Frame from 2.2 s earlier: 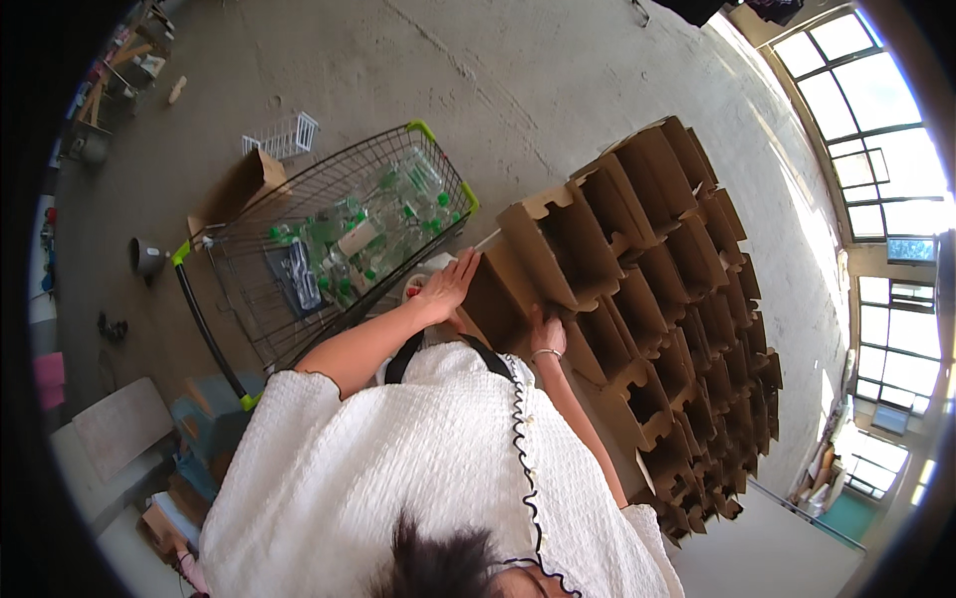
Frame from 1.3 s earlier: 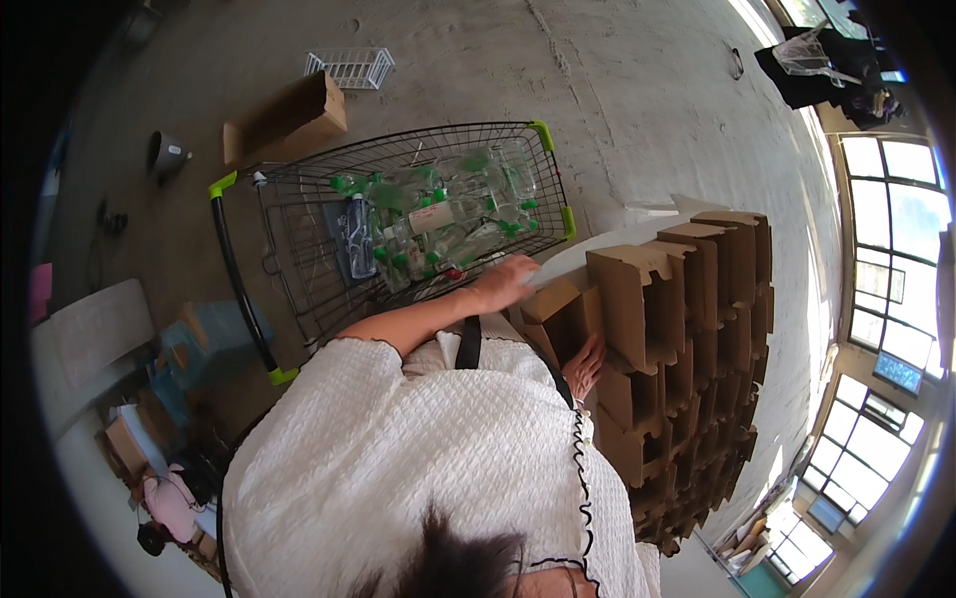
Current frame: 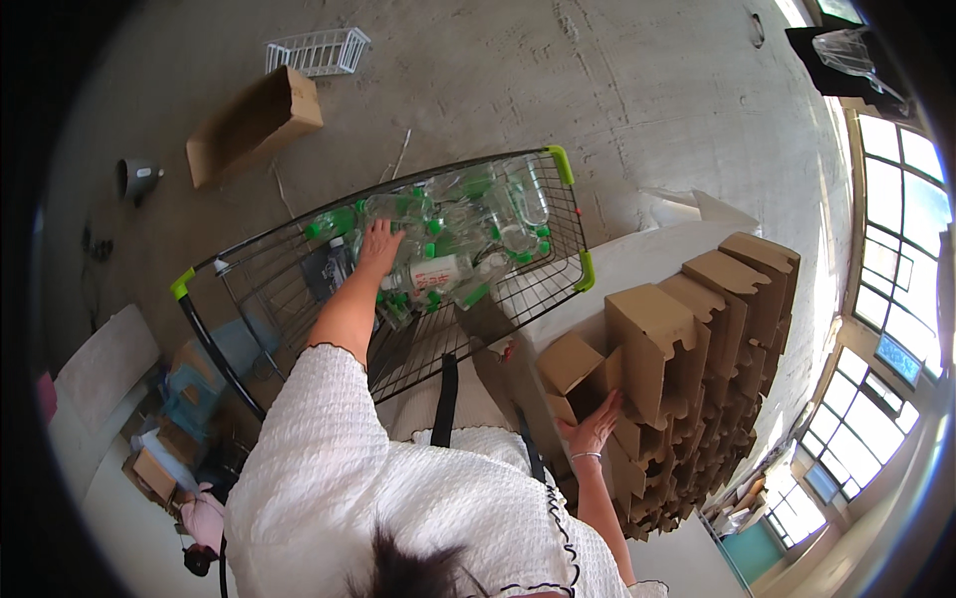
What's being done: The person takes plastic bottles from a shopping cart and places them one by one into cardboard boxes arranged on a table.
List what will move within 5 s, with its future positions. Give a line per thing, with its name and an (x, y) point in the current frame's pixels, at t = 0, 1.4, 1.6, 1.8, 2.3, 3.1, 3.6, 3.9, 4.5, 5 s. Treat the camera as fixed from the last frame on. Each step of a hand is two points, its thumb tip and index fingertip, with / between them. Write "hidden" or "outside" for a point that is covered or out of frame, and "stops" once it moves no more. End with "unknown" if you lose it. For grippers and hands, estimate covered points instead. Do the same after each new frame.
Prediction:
small cardboard box: (580, 374) (596, 394) (588, 380) (586, 380) (571, 373) (585, 391) (599, 410) (595, 415) (604, 409) (592, 402)
clear plastic bottle with green cap: (391, 217) (590, 402) (579, 390) (566, 374) (583, 394) (583, 394) hidden hidden hidden hidden
left hand: (382, 248)/(396, 229) (571, 411)/(591, 383) (561, 390)/(585, 374) (545, 366)/(574, 358) (563, 391)/(598, 388) (558, 344)/(559, 334) (567, 394)/(578, 368) (547, 392)/(571, 375) (572, 371)/(619, 359) (546, 387)/(594, 383)
right hand: (559, 420)/(617, 391) (562, 404)/(596, 401) (557, 398)/(575, 388) (556, 396)/(570, 387) (557, 395)/(568, 387) (580, 400)/(581, 398) (573, 405)/(589, 403) (559, 423)/(584, 405) (578, 398)/(595, 402) (576, 402)/(580, 396)

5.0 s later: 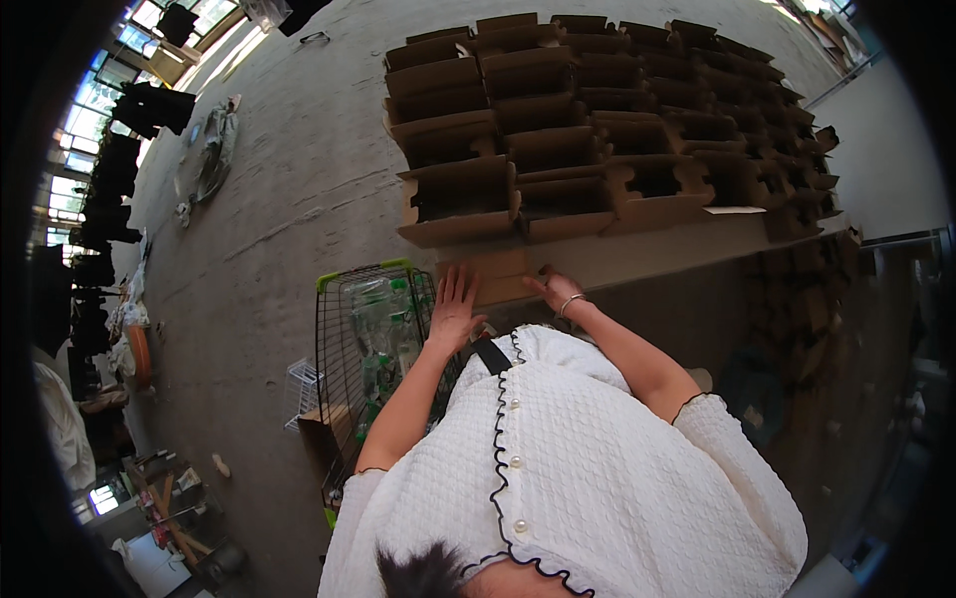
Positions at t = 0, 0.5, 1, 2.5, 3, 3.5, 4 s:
left hand: (481, 316)/(476, 272) (465, 303)/(471, 265) (463, 306)/(469, 271) (432, 273)/(441, 271) (407, 281)/(397, 289) (679, 271)/(666, 273) (796, 243)/(796, 240)
right hand: (525, 282)/(542, 269) (502, 258)/(508, 256) (491, 278)/(503, 272) (580, 311)/(580, 317) (647, 377)/(645, 381) (741, 335)/(735, 334) (747, 354)/(744, 357)

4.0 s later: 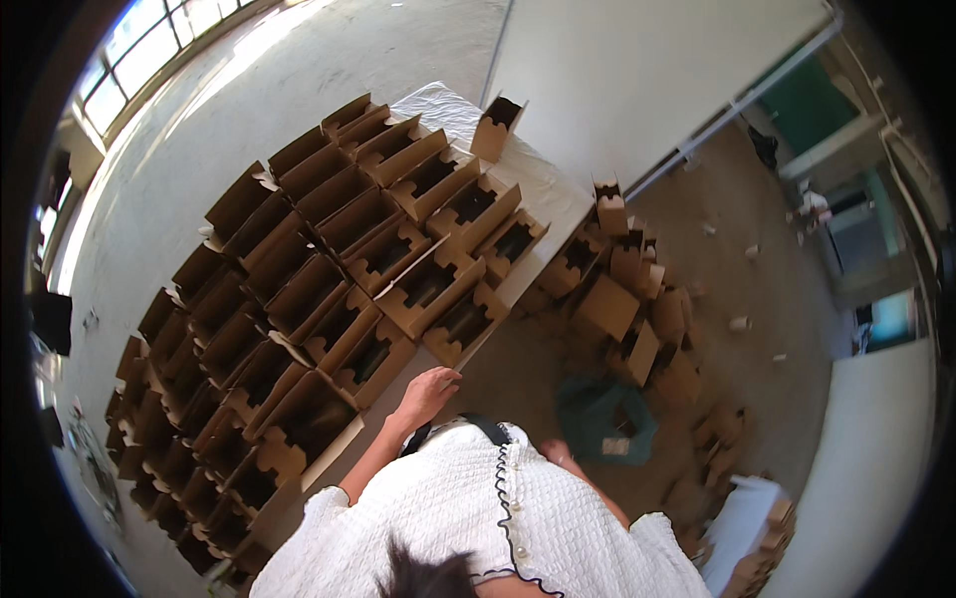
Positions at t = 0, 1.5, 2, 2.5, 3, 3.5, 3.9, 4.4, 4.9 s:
small cardboard box: (496, 129) (550, 124) (436, 472) (458, 562) (387, 562) (327, 556) (291, 545) (287, 518) (304, 493)
left hand: (456, 390)/(458, 380) (498, 349)/(493, 345) (448, 524)/(434, 539) (452, 581)/(449, 590) outside outside (282, 573)/(284, 570) (278, 548)/(279, 548) outside
right hand: (537, 446)/(539, 445) (536, 149)/(532, 150) (446, 415)/(440, 413) (434, 519)/(427, 522) (349, 509)/(335, 504) (333, 512)/(326, 505) (307, 513)/(307, 509) (320, 486)/(318, 478) (321, 486)/(334, 472)

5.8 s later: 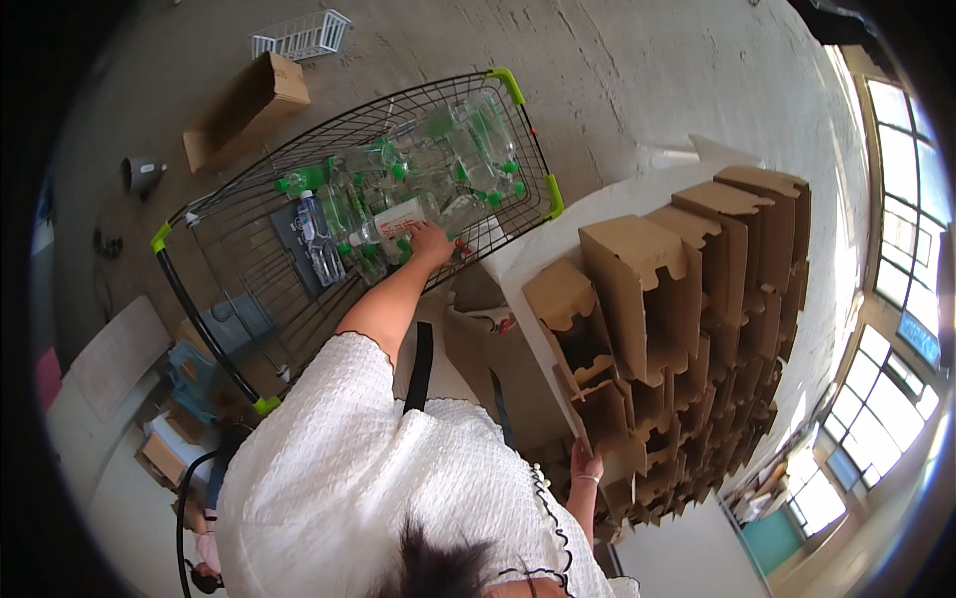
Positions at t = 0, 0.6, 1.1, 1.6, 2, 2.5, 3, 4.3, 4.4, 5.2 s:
small cardboard box: (603, 417) (605, 410) (588, 382) (627, 454) (627, 454) (604, 423) (601, 423) (608, 433) stops
clear plastic bottle with green cap: (456, 218) (456, 223) (457, 262) (630, 482) (625, 478) (588, 386) (567, 352) hidden hidden hidden
left hand: (447, 248)/(426, 227) (450, 221)/(440, 224) (435, 322)/(454, 279) (606, 519)/(628, 484) (594, 401)/(570, 376) (562, 370)/(560, 369) (557, 372)/(555, 369) (554, 389)/(579, 386) (554, 390)/(578, 387) (573, 397)/(594, 394)
right hand: (598, 447)/(590, 440) (600, 440)/(591, 431) (600, 431)/(593, 424) (611, 494)/(629, 469) (603, 500)/(634, 488) (586, 412)/(602, 398) (580, 376)/(581, 363) (575, 431)/(594, 425) (573, 430)/(591, 424) outside

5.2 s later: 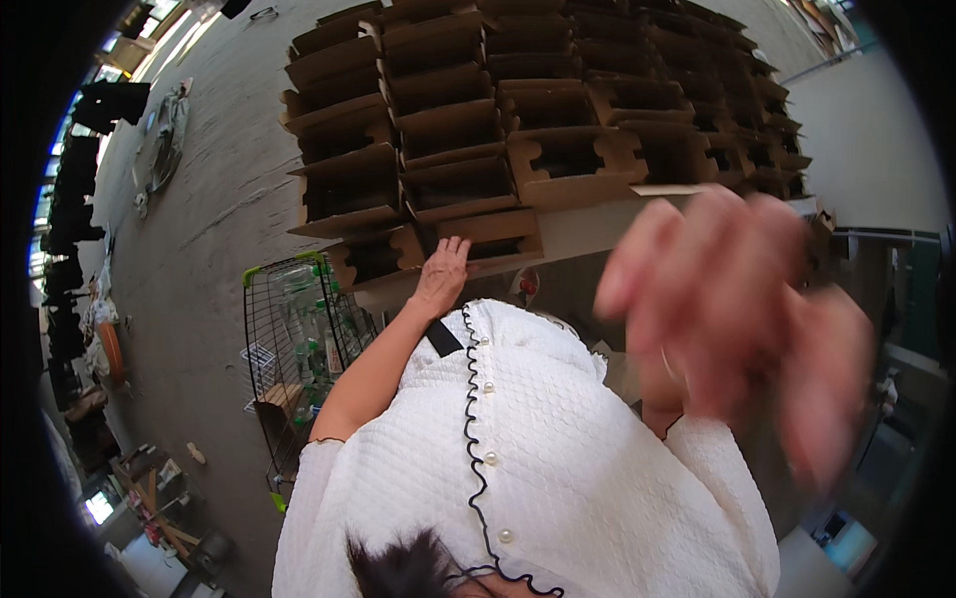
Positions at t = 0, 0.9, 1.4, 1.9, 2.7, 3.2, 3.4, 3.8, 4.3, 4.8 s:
left hand: (467, 266)/(467, 242) (469, 257)/(483, 234) (472, 264)/(485, 233) (475, 263)/(480, 237) (553, 171)/(550, 125) (567, 208)/(554, 172) (587, 213)/(575, 169) (623, 204)/(612, 174) (622, 171)/(606, 145) (609, 167)/(610, 140)
right hand: (696, 374)/(704, 366) (616, 596)/outside (606, 210)/(606, 198) (598, 183)/(603, 158) (589, 184)/(588, 164) (608, 201)/(613, 172) (663, 214)/(677, 184) (692, 194)/(714, 164) (680, 174)/(680, 160) (677, 172)/(687, 149)

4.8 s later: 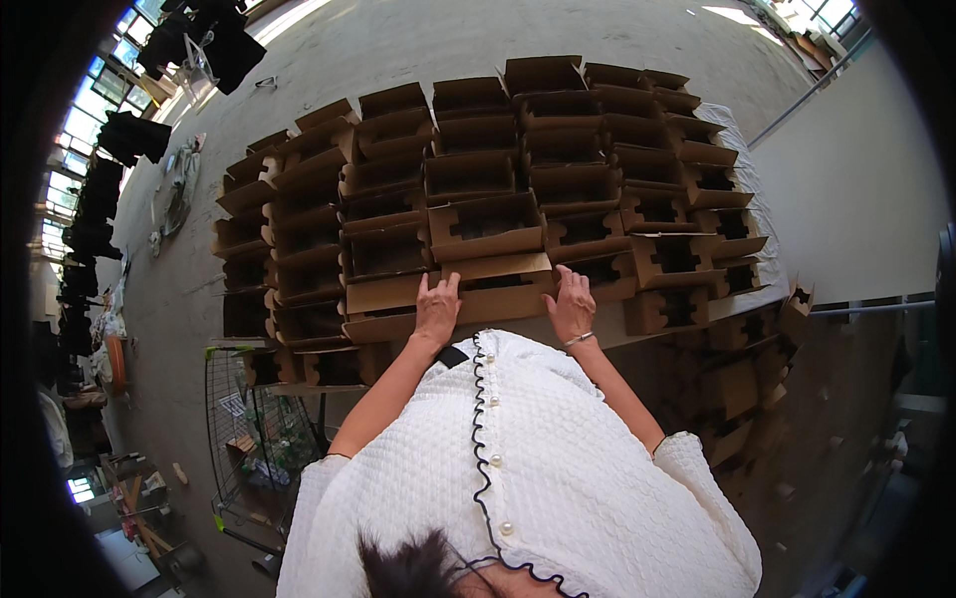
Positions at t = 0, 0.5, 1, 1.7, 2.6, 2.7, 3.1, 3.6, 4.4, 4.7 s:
left hand: (460, 299)/(456, 272) (456, 292)/(465, 269) (456, 284)/(459, 246) (463, 277)/(462, 256) (456, 242)/(448, 237) (453, 236)/(446, 225) (456, 246)/(455, 226) (378, 277)/(380, 278) (392, 276)/(392, 274) (380, 279)/(380, 269)
right hand: (548, 296)/(561, 268) (546, 289)/(541, 272) (544, 233)/(559, 210) (524, 181)/(533, 180) (522, 224)/(527, 225) (523, 228)/(527, 223) (529, 231)/(514, 226) (538, 230)/(518, 221) (450, 269)/(441, 243) (442, 266)/(438, 256)

